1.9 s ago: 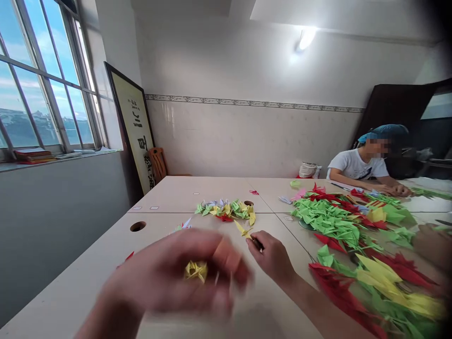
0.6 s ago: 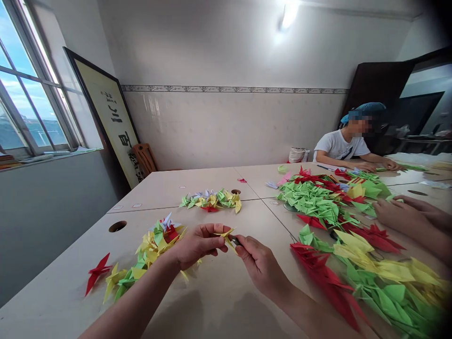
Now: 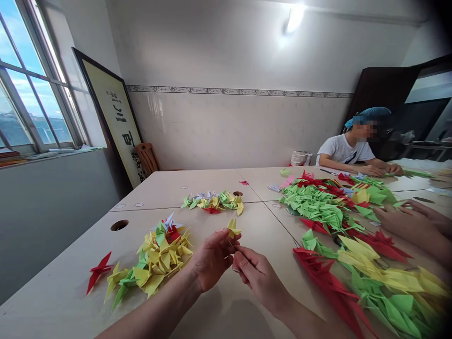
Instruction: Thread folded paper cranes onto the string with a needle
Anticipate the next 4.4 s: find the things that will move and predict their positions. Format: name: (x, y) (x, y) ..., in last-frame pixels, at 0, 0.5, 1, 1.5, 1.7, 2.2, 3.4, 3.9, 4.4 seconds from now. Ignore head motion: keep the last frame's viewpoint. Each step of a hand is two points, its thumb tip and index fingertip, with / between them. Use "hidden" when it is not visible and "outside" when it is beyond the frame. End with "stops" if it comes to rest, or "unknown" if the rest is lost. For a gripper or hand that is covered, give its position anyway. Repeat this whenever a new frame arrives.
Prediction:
small black thread snips: (237, 250) (238, 249) (257, 245) (256, 246) (254, 247) (251, 242) (245, 251) (245, 253) (248, 245)
yellow paper crane: (232, 230) (231, 229) (206, 220) (178, 230) hidden hidden hidden hidden hidden
green paper crane: hidden hidden hidden hidden hidden hidden (226, 234) (235, 245) (222, 228)
left hand: (228, 229)/(233, 233) (230, 232)/(226, 231) (217, 224)/(212, 222) (175, 233)/(178, 228) (184, 228)/(185, 221) (214, 203)/(212, 199) (229, 240)/(224, 241) (228, 251)/(235, 255) (220, 234)/(226, 232)
right hand: (234, 250)/(235, 268) (236, 250)/(236, 262) (248, 236)/(247, 244) (247, 238)/(245, 244) (246, 239)/(244, 246) (244, 239)/(243, 248) (240, 247)/(238, 259) (240, 251)/(235, 255) (243, 242)/(239, 248)

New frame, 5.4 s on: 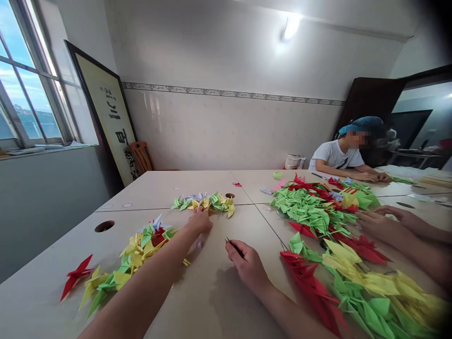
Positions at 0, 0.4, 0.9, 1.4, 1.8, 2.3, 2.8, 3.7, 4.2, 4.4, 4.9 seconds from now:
small black thread snips: (234, 248) (234, 245) (228, 252) (234, 250) (227, 258) (231, 253) (236, 245) (241, 237) (243, 239) (234, 248) (231, 251)
small red paper crane: (211, 222) (215, 227) (218, 240) (214, 242) (218, 249) (189, 238) (163, 228) stops
yellow paper crane: (230, 209) (230, 209) (230, 209) (230, 209) (230, 209) (230, 209) (230, 209) (232, 207) (221, 222) (210, 239) (216, 243)
left hand: (212, 223)/(211, 215) (212, 227)/(215, 223) (217, 241)/(219, 238) (212, 243)/(210, 238) (215, 252)/(217, 238) (168, 224)/(173, 228) (222, 275)/(223, 262) (237, 209)/(234, 203) (221, 222)/(223, 226) (212, 239)/(210, 242) (218, 243)/(213, 246)
right hand: (227, 244)/(225, 253) (233, 239)/(227, 248) (224, 247)/(224, 262) (227, 248)/(226, 260) (223, 257)/(221, 267) (224, 254)/(226, 265) (232, 240)/(228, 248) (240, 230)/(234, 238) (244, 229)/(236, 236) (227, 244)/(226, 254) (225, 248)/(225, 261)

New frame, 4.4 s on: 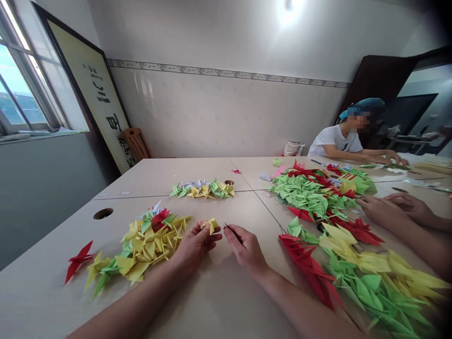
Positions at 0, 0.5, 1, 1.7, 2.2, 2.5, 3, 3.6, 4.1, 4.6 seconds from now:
small black thread snips: (234, 234) (231, 236) (237, 232) (229, 243) (226, 244) (229, 243) (228, 242) (235, 241) (233, 241) (234, 232)
yellow paper crane: (210, 225) (215, 229) (221, 236) (211, 230) (214, 233) (212, 228) (212, 230) (219, 241) stops
left hand: (212, 226)/(209, 228) (217, 229)/(213, 232) (224, 236)/(220, 238) (217, 233)/(212, 230) (217, 241)/(216, 236) (218, 234)/(214, 233) (213, 228)/(211, 232) (226, 245)/(219, 237) (225, 239)/(223, 241) (225, 242)/(223, 239)
right hand: (227, 230)/(226, 239) (224, 234)/(224, 246) (228, 232)/(227, 228) (219, 243)/(220, 251) (217, 244)/(220, 256) (219, 241)/(221, 253) (219, 240)/(219, 249) (222, 241)/(221, 236) (222, 241)/(221, 242) (226, 232)/(226, 233)

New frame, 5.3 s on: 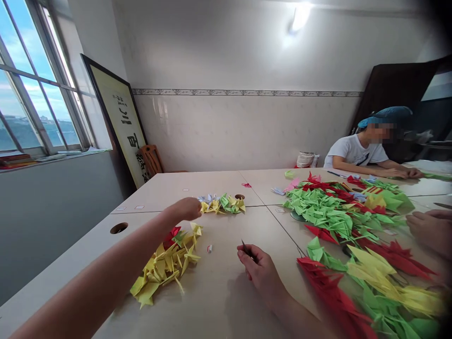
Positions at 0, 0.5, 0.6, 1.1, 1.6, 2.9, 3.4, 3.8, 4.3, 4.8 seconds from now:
small black thread snips: (246, 250) (248, 249) (247, 249) (242, 261) (241, 259) (238, 265) (236, 263) (244, 260) (241, 256) (240, 250)
yellow paper crane: hidden (208, 205) (207, 204) (222, 244) (222, 247) (223, 252) (224, 254) (220, 255) hidden hidden
right hand: (239, 250)/(237, 251) (239, 245)/(237, 252) (243, 241)/(238, 254) (237, 254)/(230, 258) (235, 254)/(231, 265) (234, 264)/(225, 259) (234, 262)/(231, 274) (237, 257)/(231, 253) (237, 253)/(232, 255) (236, 249)/(230, 252)

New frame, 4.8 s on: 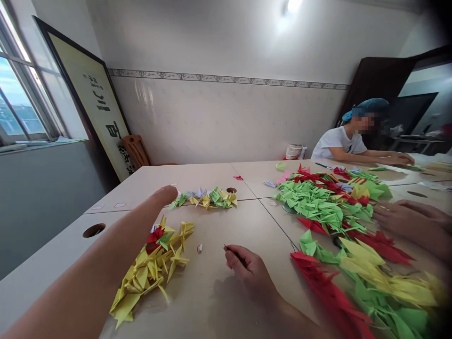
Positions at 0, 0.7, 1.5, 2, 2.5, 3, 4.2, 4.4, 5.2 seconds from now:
small black thread snips: (232, 252) (241, 259) (241, 262) (234, 270) (237, 268) (232, 264) (231, 262) (229, 265) (236, 261)
green paper crane: hidden (215, 245) (225, 261) (218, 250) (222, 252) (169, 221) (171, 228) stops
green paper crane: hidden (156, 204) (156, 204) (156, 204) (156, 204) hidden (163, 197) (167, 202) (205, 243)
right hand: (228, 252)/(221, 254) (233, 258)/(225, 252) (229, 261)/(227, 258) (224, 269)/(223, 276) (223, 266)/(226, 278) (223, 266)/(222, 270) (220, 266)/(221, 272) (219, 268)/(220, 275) (226, 259)/(221, 265)

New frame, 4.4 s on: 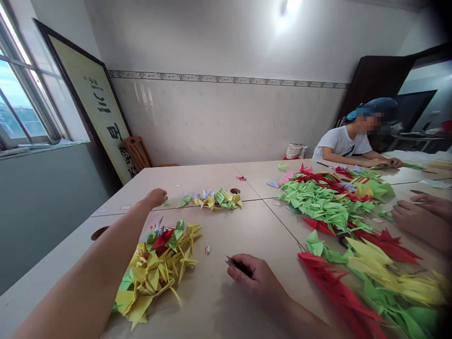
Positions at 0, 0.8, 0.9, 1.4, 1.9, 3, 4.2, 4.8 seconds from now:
small black thread snips: (239, 266) (246, 261) (245, 263) (244, 266) (245, 265) (237, 272) (241, 262) (239, 256)
green paper crane: (173, 203) (217, 245) (218, 248) (222, 260) (229, 272) (223, 265) (164, 208) hidden
right hand: (229, 268)/(230, 275) (237, 260)/(231, 265) (236, 260)/(232, 270) (234, 265)/(237, 279) (235, 266)/(233, 262) (230, 274)/(232, 290) (235, 260)/(232, 268) (235, 253)/(231, 263)

